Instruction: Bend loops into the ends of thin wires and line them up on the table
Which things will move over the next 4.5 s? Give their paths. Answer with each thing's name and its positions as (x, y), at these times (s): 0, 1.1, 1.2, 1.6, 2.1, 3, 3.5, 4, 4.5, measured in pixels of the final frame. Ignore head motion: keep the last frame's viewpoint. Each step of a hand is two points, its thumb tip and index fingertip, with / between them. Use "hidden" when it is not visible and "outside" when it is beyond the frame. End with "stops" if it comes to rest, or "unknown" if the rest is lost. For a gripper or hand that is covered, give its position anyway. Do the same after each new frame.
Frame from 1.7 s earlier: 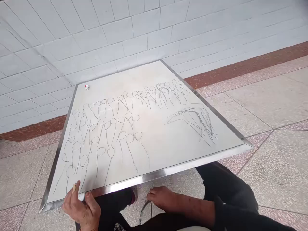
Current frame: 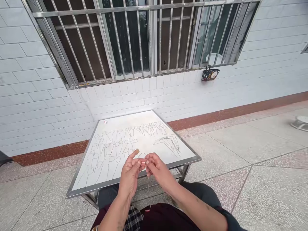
thin dark wire: (148, 180) (134, 158) (134, 157) (128, 158) (139, 162) (145, 148) (147, 149) (148, 146) (150, 148)
left hand: (140, 160)/(138, 150) (133, 155)/(135, 149) (132, 155)/(134, 149) (123, 159)/(126, 153) (138, 161)/(140, 153) (135, 145)/(135, 139) (137, 141)/(136, 135) (137, 138)/(137, 134) (138, 139)/(138, 133)
right hand: (145, 160)/(145, 160) (135, 152)/(136, 157) (136, 152)/(136, 156) (132, 155)/(130, 159) (141, 161)/(136, 162) (140, 144)/(137, 146) (141, 143)/(139, 144) (142, 140)/(140, 143) (144, 141)/(142, 141)

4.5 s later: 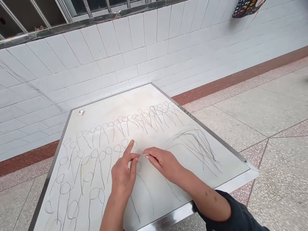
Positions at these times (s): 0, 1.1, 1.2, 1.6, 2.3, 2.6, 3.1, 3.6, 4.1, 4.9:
thin dark wire: (164, 176) (160, 174) (160, 175) (160, 177) (141, 160) (140, 160) (138, 162) stops
left hand: (136, 158)/(133, 142) (136, 162)/(133, 147) (136, 162)/(135, 148) (135, 165)/(141, 152) (135, 162)/(129, 146) (136, 161)/(131, 146) (137, 160)/(127, 146) (136, 161)/(128, 147) (136, 162)/(127, 148) (133, 158)/(124, 147)
right hand: (148, 157)/(143, 155) (147, 160)/(146, 161) (147, 159)/(147, 162) (148, 159)/(149, 164) (146, 162)/(146, 164) (147, 162)/(145, 163) (144, 167)/(140, 165) (145, 166)/(142, 168) stops

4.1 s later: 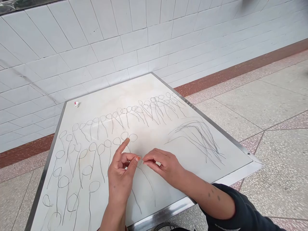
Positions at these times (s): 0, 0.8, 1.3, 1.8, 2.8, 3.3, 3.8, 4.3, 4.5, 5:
thin dark wire: (142, 160) (144, 158) (164, 128) (186, 123) (187, 123) (184, 124) (178, 131) (194, 147) (192, 146) (196, 136)
left hand: (138, 155)/(128, 141) (134, 152)/(124, 140) (134, 150)/(124, 138) (138, 149)/(126, 138) (127, 151)/(113, 138) (127, 151)/(118, 141) (153, 151)/(146, 138) (166, 146)/(163, 137) (164, 145)/(161, 136) (166, 134)/(160, 123)
right hand: (147, 161)/(144, 164) (145, 161)/(142, 162) (168, 139)/(165, 140) (187, 133)/(185, 134) (148, 171)/(149, 171) (188, 133)/(188, 134) (183, 138)/(181, 141) (176, 150)/(172, 152) (175, 148)/(170, 151) (183, 137)/(179, 142)

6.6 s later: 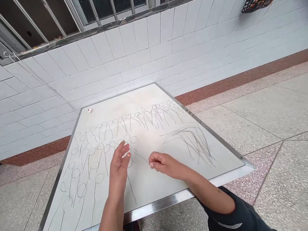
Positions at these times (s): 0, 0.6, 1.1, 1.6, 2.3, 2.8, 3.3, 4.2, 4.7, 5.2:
thin dark wire: (146, 160) (146, 165) (148, 168) (151, 165) (158, 162) (157, 160) (159, 158) (156, 160) (149, 154) (150, 155)
left hand: (129, 152)/(124, 142) (134, 148)/(135, 144) (142, 156)/(141, 146) (140, 155)/(139, 146) (139, 156)/(139, 145) (141, 156)/(140, 145) (141, 158)/(140, 147) (141, 156)/(141, 147) (141, 160)/(141, 148) (144, 163)/(145, 151)
right hand: (150, 164)/(151, 166) (150, 158)/(149, 159) (144, 159)/(146, 160) (148, 152)/(149, 155) (151, 149)/(148, 148) (152, 148)/(150, 149) (154, 145)/(152, 147) (155, 152)/(147, 150) (158, 151)/(150, 153) (159, 151)/(150, 153)

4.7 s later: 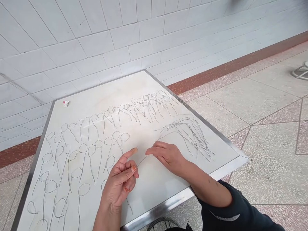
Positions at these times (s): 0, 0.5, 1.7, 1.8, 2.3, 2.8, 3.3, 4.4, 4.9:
thin dark wire: (145, 157) (147, 158) (144, 164) (144, 164) (143, 165) (144, 167) (146, 155) (155, 169) (154, 170)
left hand: (136, 166)/(136, 149) (140, 170)/(140, 152) (141, 167)/(138, 149) (141, 167)/(138, 150) (143, 168)/(139, 150) (144, 170)/(142, 153) (136, 166)/(133, 150) (137, 162)/(134, 149) (138, 164)/(139, 149)
right hand: (156, 152)/(146, 154) (158, 152)/(146, 155) (154, 158)/(145, 162) (154, 157)/(145, 162) (153, 160)/(145, 165) (153, 160)/(147, 168) (160, 149)/(149, 151) (147, 159)/(144, 160) (147, 161)/(146, 162)

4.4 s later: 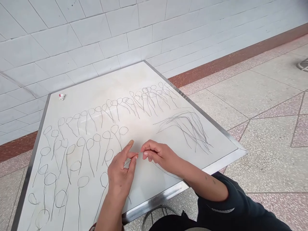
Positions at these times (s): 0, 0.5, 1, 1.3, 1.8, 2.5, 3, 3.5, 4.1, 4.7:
thin dark wire: (153, 162) (152, 163) (139, 154) (139, 155) (137, 155) (137, 155) (136, 153) (135, 152) (135, 152) (136, 154)
left hand: (135, 155)/(132, 143) (137, 158)/(137, 143) (133, 155)/(127, 141) (134, 155)/(131, 142) (131, 154)/(130, 144) (130, 153)/(127, 143) (127, 152)/(123, 146) (121, 151)/(116, 144) (112, 151)/(106, 143) (115, 151)/(109, 143)
right hand: (146, 153)/(143, 154) (145, 155)/(145, 155) (142, 159)/(141, 155) (142, 159)/(141, 159) (144, 157)/(140, 158) (145, 156)/(139, 156) (152, 157)/(140, 155) (154, 155)/(139, 151) (154, 152)/(145, 154) (147, 154)/(148, 158)

